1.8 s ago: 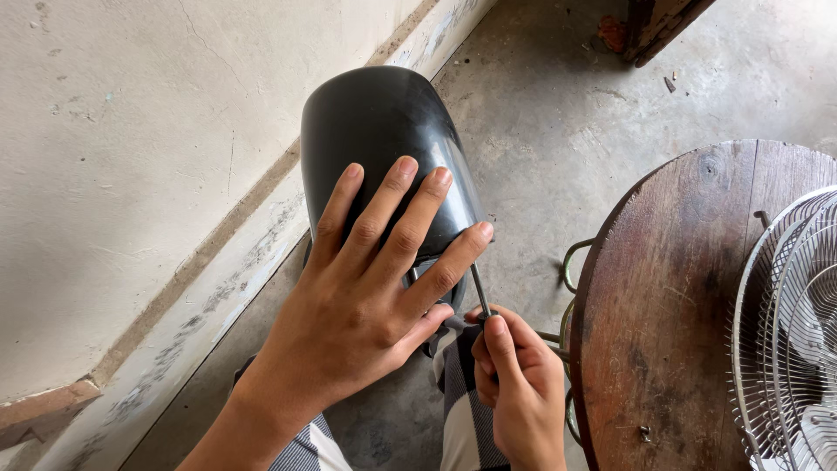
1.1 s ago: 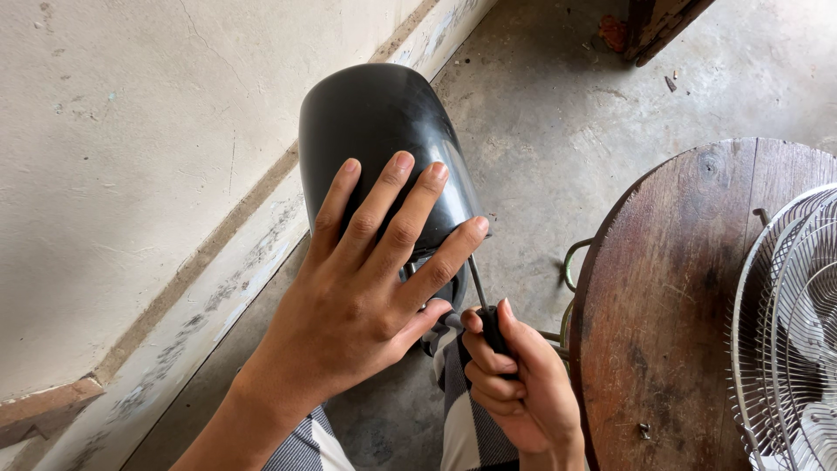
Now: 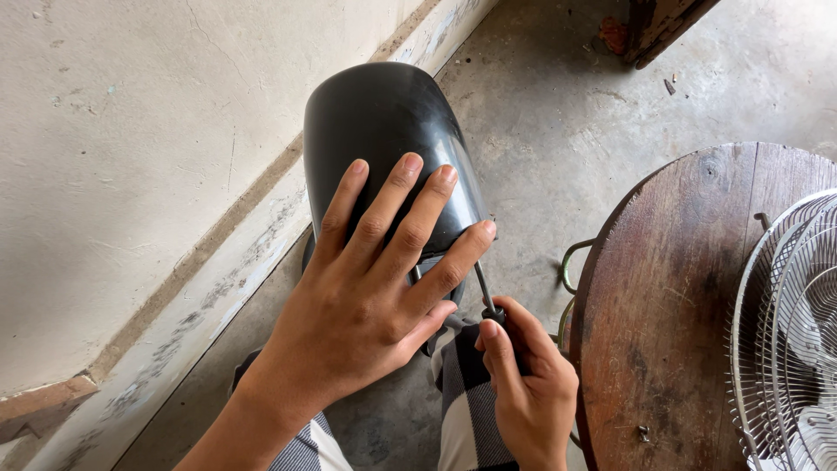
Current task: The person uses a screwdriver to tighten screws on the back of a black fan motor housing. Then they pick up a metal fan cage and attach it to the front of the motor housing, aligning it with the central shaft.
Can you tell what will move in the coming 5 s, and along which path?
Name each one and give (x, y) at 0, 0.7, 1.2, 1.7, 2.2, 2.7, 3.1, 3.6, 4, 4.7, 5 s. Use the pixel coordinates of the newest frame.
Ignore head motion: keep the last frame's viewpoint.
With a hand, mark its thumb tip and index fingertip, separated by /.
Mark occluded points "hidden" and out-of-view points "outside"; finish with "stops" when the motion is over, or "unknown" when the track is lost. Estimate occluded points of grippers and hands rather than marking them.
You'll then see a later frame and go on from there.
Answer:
left hand: (459, 311)/(494, 229) (454, 297)/(486, 227) (452, 299)/(488, 226) (449, 257)/(471, 194) (445, 254)/(458, 203) (447, 254)/(460, 204) (447, 257)/(463, 208) (447, 260)/(462, 211) (447, 267)/(465, 212) stops
right hand: (492, 329)/(495, 300) (507, 318)/(474, 310) (514, 305)/(485, 312) (494, 322)/(485, 304) (483, 324)/(490, 296) (497, 316)/(471, 303) (507, 312)/(465, 318) (511, 305)/(476, 326) (520, 308)/(476, 316) (479, 324)/(469, 302) (496, 318)/(463, 316)

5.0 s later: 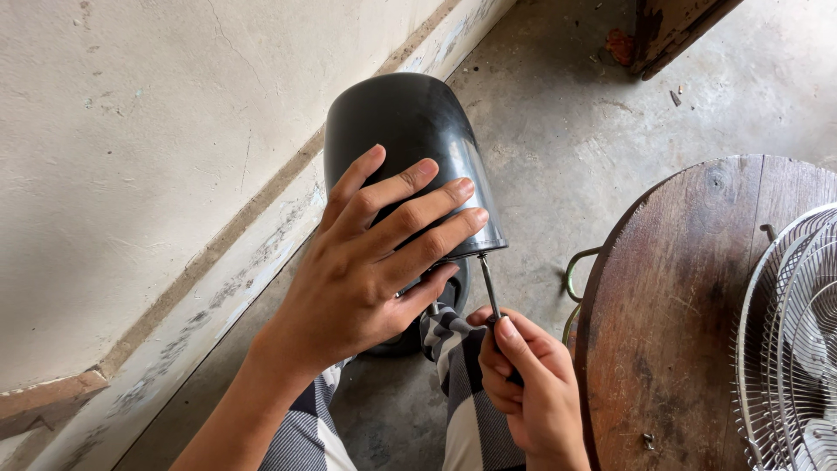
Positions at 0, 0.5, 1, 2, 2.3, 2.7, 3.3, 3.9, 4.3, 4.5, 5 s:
right hand: (508, 323)/(475, 320) (520, 313)/(481, 326) (517, 311)/(501, 333) (501, 326)/(480, 315) (515, 318)/(480, 323) (526, 310)/(488, 331) (496, 327)/(509, 310) (501, 327)/(505, 313) (513, 323)/(494, 317) (523, 318)/(488, 321) (525, 315)/(483, 329)

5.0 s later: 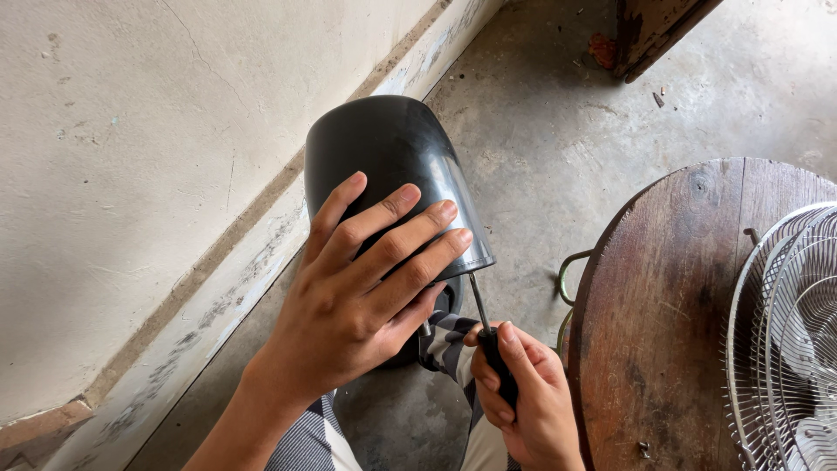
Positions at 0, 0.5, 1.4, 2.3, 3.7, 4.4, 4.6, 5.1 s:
right hand: (511, 325)/(470, 340) (483, 340)/(482, 326) (495, 344)/(473, 335) (488, 348)/(480, 336) (491, 341)/(477, 328) (514, 324)/(471, 351) (519, 326)/(470, 337) (487, 338)/(490, 319)

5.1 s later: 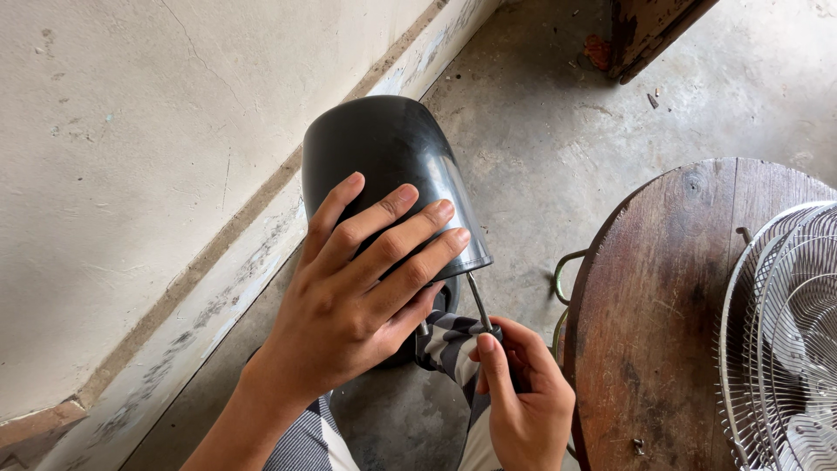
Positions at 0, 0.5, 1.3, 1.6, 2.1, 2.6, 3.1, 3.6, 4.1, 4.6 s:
right hand: (486, 338)/(488, 319) (501, 333)/(470, 328) (508, 325)/(467, 342) (506, 321)/(471, 348) (482, 337)/(476, 324) (479, 337)/(472, 316) (496, 330)/(464, 326) (502, 324)/(473, 333) (502, 319)/(489, 335) (466, 346)/(480, 321)

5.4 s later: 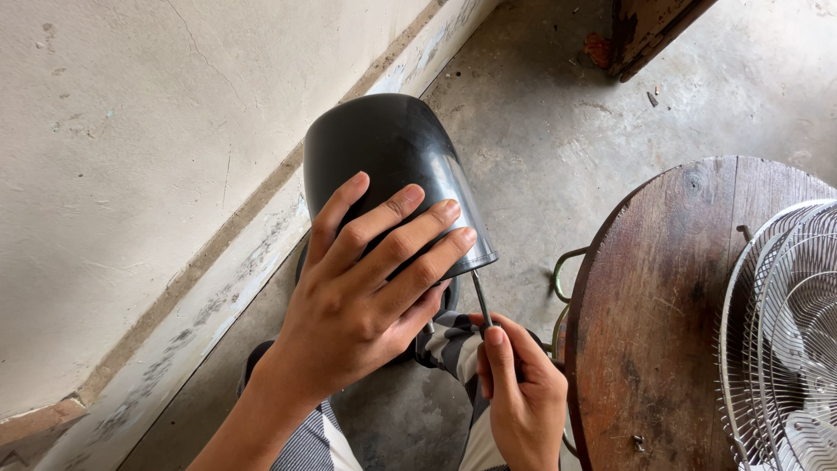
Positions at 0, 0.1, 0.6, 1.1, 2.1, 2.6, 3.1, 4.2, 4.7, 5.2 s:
left hand: (446, 286)/(469, 238) (447, 286)/(469, 238) (447, 287)/(470, 241) (447, 286)/(471, 241) (446, 292)/(455, 243) (450, 288)/(456, 238) (446, 280)/(472, 229) (444, 271)/(468, 234) (437, 265)/(467, 231) (437, 269)/(467, 233)
right hand: (494, 331)/(479, 315) (497, 330)/(475, 318) (479, 344)/(500, 328) (490, 345)/(491, 328) (504, 334)/(464, 340) (503, 326)/(466, 344) (477, 341)/(482, 317) (501, 328)/(465, 332) (495, 320)/(473, 332) (475, 340)/(487, 324)

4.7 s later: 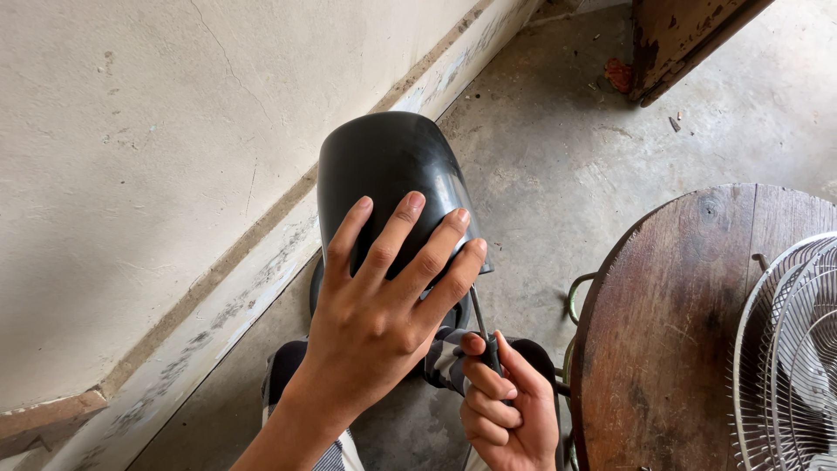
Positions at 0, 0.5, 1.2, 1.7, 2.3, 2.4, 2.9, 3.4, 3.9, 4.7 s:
right hand: (502, 334)/(480, 345) (481, 353)/(494, 338) (504, 350)/(471, 345) (479, 361)/(489, 347) (488, 355)/(475, 346) (491, 354)/(473, 344) (503, 350)/(466, 355) (505, 342)/(483, 365) (506, 343)/(460, 345) (501, 351)/(463, 351)

